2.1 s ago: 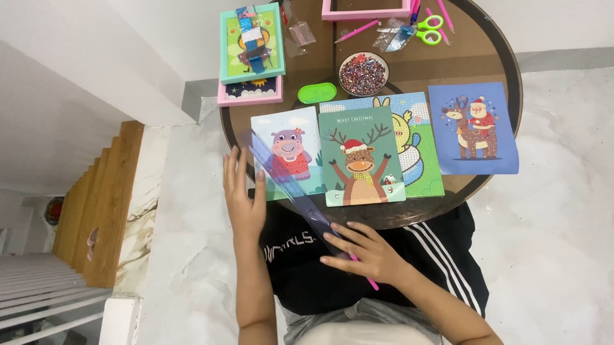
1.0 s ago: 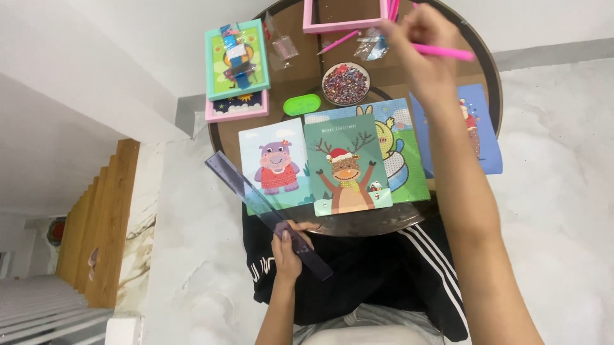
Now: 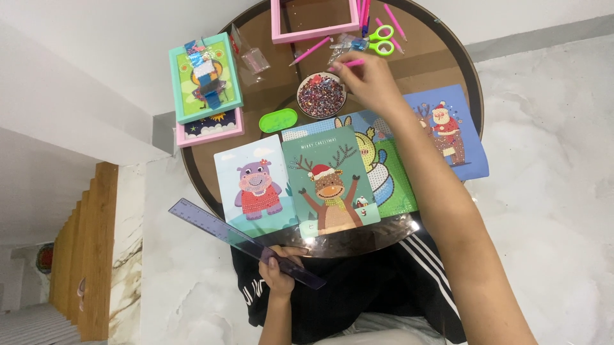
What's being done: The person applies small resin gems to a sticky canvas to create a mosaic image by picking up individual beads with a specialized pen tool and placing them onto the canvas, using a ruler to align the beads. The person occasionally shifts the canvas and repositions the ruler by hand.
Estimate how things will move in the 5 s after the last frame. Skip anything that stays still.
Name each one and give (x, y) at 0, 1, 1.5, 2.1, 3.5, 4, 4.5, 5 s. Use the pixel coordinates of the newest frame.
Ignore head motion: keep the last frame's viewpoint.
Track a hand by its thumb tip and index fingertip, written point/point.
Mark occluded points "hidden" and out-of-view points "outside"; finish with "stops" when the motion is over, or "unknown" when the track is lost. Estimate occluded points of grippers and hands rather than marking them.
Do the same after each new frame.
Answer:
translucent purple ruler: (248, 244) (247, 245) (247, 245) (248, 245) (248, 246) (250, 246) (254, 242) (266, 232)
pink gem applicator pen: (347, 64) (333, 78) (333, 79) (333, 79) (336, 76) (326, 87) (304, 125) (291, 148)
left hand: (271, 258)/(284, 256) (271, 259)/(283, 257) (272, 259)/(284, 257) (271, 260)/(285, 258) (272, 260)/(286, 258) (273, 261)/(286, 260) (275, 255)/(291, 257) (275, 247)/(292, 245)
right hand: (336, 67)/(333, 67) (325, 83)/(336, 91) (326, 84)/(337, 92) (326, 85)/(337, 92) (327, 81)/(335, 90) (318, 88)/(316, 87) (303, 133)/(302, 129) (297, 147)/(290, 147)

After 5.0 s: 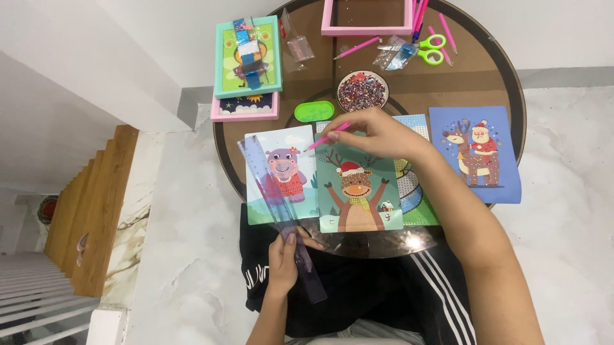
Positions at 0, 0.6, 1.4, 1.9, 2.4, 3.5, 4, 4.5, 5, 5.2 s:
pink gem applicator pen: (326, 138) (318, 154) (315, 154) (316, 146) (313, 148) (313, 128) (304, 137) stops
left hand: (290, 234)/(306, 236) (290, 230)/(310, 226) (292, 227)/(306, 210) stops
right hand: (334, 138)/(326, 137) (328, 158)/(318, 156) (323, 159)/(312, 155) (324, 145)/(316, 145) (320, 152)/(310, 149) (331, 133)/(314, 125) (306, 142)/(302, 141) stops

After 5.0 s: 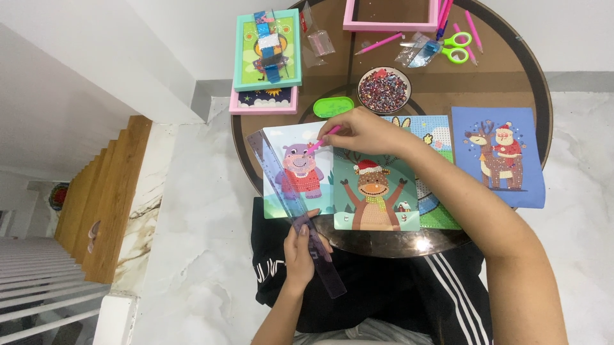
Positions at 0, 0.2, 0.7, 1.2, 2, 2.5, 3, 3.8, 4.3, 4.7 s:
translucent purple ruler: (297, 215) (297, 214) (297, 214) (297, 214) (297, 214) (297, 214) (297, 215) (226, 199) (232, 195) (234, 195)
left hand: (303, 225)/(317, 209) (302, 226)/(317, 210) (303, 225)/(318, 209) (303, 226)/(318, 210) (303, 226)/(318, 210) (303, 226)/(318, 210) (302, 226)/(318, 209) (244, 211)/(260, 224) (249, 205)/(265, 217) (250, 205)/(267, 217)

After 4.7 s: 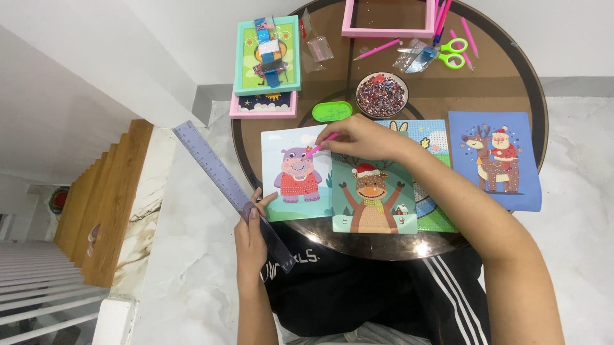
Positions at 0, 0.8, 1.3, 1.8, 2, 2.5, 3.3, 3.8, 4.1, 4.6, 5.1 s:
translucent purple ruler: (235, 197) (242, 199) (255, 197) (286, 231) (285, 232) (286, 230) (279, 227) (282, 222) (283, 222) (281, 223) (274, 219)
pink gem applicator pen: (323, 144) (363, 108) (385, 89) (382, 91) (383, 92) (378, 96) (374, 99) stops
left hand: (251, 208)/(267, 220) (258, 211)/(279, 213) (284, 215)/(265, 189) (285, 232)/(299, 238) (284, 228)/(297, 241) (285, 224)/(296, 243) (277, 225)/(291, 247) (278, 212)/(293, 237) (281, 209)/(293, 237) (282, 209)/(291, 240) (272, 223)/(245, 194)
right hand: (328, 146)/(321, 145) (369, 111)/(355, 104) (395, 93)/(384, 83) (392, 93)/(381, 85) (392, 95)/(380, 86) (386, 99)/(376, 90) (384, 102)/(373, 93) (382, 103)/(371, 96) (379, 104)/(369, 98) (378, 107)/(369, 100) (384, 106)/(373, 99)

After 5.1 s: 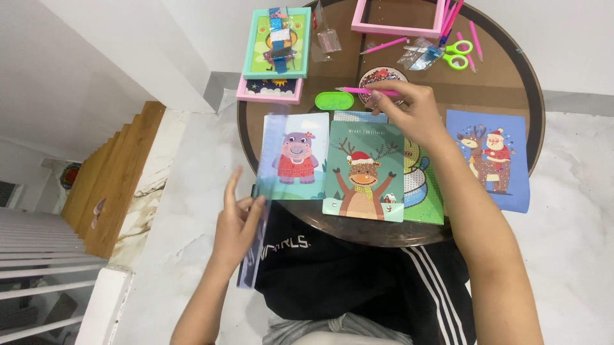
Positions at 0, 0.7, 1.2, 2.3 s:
translucent purple ruler: (263, 196) (274, 203) stops
left hand: (260, 199)/(238, 170) (275, 195)/(278, 174) stops

